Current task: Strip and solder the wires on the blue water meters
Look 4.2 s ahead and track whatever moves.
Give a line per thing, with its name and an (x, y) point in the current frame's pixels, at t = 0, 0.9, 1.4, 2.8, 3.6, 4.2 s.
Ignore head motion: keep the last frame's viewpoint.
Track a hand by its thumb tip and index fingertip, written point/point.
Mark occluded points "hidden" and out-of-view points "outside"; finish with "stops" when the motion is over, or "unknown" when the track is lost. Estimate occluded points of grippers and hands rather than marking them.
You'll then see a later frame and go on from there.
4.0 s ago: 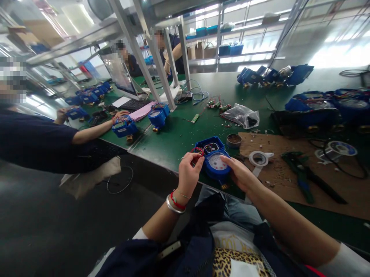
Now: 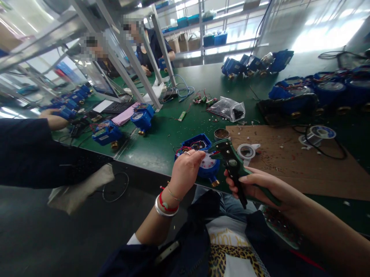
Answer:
green and black wire stripper: (233, 164) (228, 166) (227, 163) (208, 167) (203, 167) (202, 168)
left hand: (202, 157)/(206, 158) (202, 158)/(205, 158) (200, 158)/(203, 157) (187, 163)/(187, 161) (187, 163)/(183, 144) (187, 163)/(183, 143)
right hand: (241, 182)/(228, 176) (233, 181)/(223, 179) (230, 180)/(222, 178) (218, 185)/(205, 178) (215, 181)/(206, 181) (213, 183)/(207, 182)

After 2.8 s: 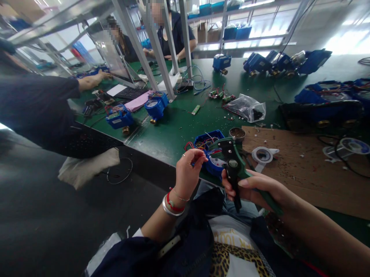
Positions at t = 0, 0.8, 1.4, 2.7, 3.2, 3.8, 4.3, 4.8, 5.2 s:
green and black wire stripper: (234, 165) (227, 163) (227, 164) (300, 159) (340, 167) stops
left hand: (204, 158)/(204, 155) (204, 158)/(202, 137) (204, 158)/(203, 137) (204, 155)/(199, 141) (208, 155)/(201, 141) (206, 157)/(206, 153) stops
right hand: (241, 184)/(224, 175) (237, 180)/(225, 178) (235, 182)/(226, 180) (287, 173)/(286, 167) (280, 165)/(284, 154) (209, 148)/(208, 153) (258, 107)/(255, 110) unknown

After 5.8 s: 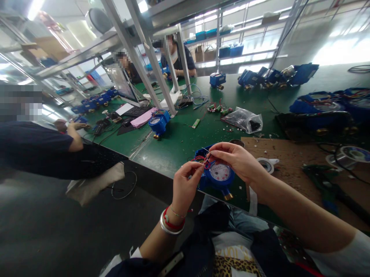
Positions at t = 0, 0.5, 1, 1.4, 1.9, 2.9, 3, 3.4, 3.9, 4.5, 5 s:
round tin of flux: (236, 143) (236, 143) (236, 143) (236, 143) (236, 144) (236, 146) (236, 145) (228, 139) (209, 154) (232, 140) (239, 146)
left hand: (204, 168)/(205, 169) (205, 168)/(200, 159) (203, 169)/(201, 161) (203, 168)/(203, 165) (196, 163)/(197, 164) (199, 155)/(200, 156) (199, 155)/(200, 156) (198, 156)/(197, 156) (200, 162)/(200, 163) (190, 158)/(191, 160) (192, 155)/(194, 157)
right hand: (210, 152)/(209, 151) (204, 164)/(204, 151) (203, 161)/(205, 162) (202, 162)/(203, 164) (208, 148)/(208, 146) (235, 149)/(239, 131) (235, 151)/(238, 134) (226, 150)/(228, 125) (212, 166)/(204, 138) (228, 148)/(234, 124) (230, 148)/(231, 131)

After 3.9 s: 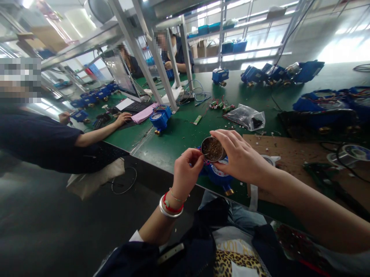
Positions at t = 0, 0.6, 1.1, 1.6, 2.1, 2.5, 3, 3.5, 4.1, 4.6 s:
round tin of flux: (212, 149) (235, 136) (241, 143) stops
black soldering iron: hidden hidden hidden hidden (331, 112) outside outside (339, 160) outside (356, 127)
left hand: (204, 157)/(203, 158) (193, 153)/(194, 155) (195, 150)/(197, 152) (204, 152)/(204, 154) (206, 153)/(204, 153) (207, 152)/(205, 153) stops
right hand: (215, 161)/(209, 133) (231, 144)/(238, 120) (232, 144)/(234, 127) (298, 129)/(305, 121) (308, 114)/(315, 108) (350, 108)/(351, 105) (361, 129)/outside (321, 150)/(316, 144) (353, 123)/(358, 127) (353, 123)/(349, 131)

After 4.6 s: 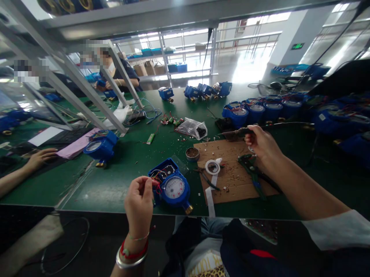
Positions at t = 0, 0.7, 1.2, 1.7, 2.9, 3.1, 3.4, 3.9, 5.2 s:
black soldering iron: (250, 130) (230, 142) (230, 141) (228, 139) (193, 171) (192, 171) (192, 170) (192, 171) (259, 123)
left hand: (152, 180)/(152, 182) (151, 180)/(151, 181) (150, 181)/(150, 182) (146, 182)/(148, 184) (143, 181)/(146, 183) (143, 181)/(145, 184) (143, 181)/(145, 184) (143, 182)/(145, 185) (146, 181)/(147, 183)
right hand: (248, 128)/(248, 133) (218, 144)/(218, 144) (217, 144)/(218, 144) (217, 140)/(218, 139) (177, 175)/(176, 170) (177, 175)/(176, 170) (177, 176)/(175, 170) (176, 177)/(175, 171) (248, 122)/(247, 122)

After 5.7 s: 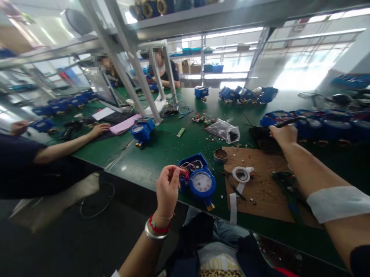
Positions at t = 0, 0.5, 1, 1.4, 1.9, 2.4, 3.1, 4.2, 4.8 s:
blue water meter with open wiring: (198, 178) (198, 178) (195, 178) (195, 177) (195, 177) (195, 177) (194, 179) (182, 173) (183, 173)
left hand: (179, 170)/(180, 171) (176, 175)/(177, 176) (174, 188)/(173, 184) (180, 185)/(179, 188) (177, 183)/(178, 183) (181, 178)/(181, 182) (145, 184)/(146, 180) (156, 153)/(166, 150) (183, 149)/(188, 142)

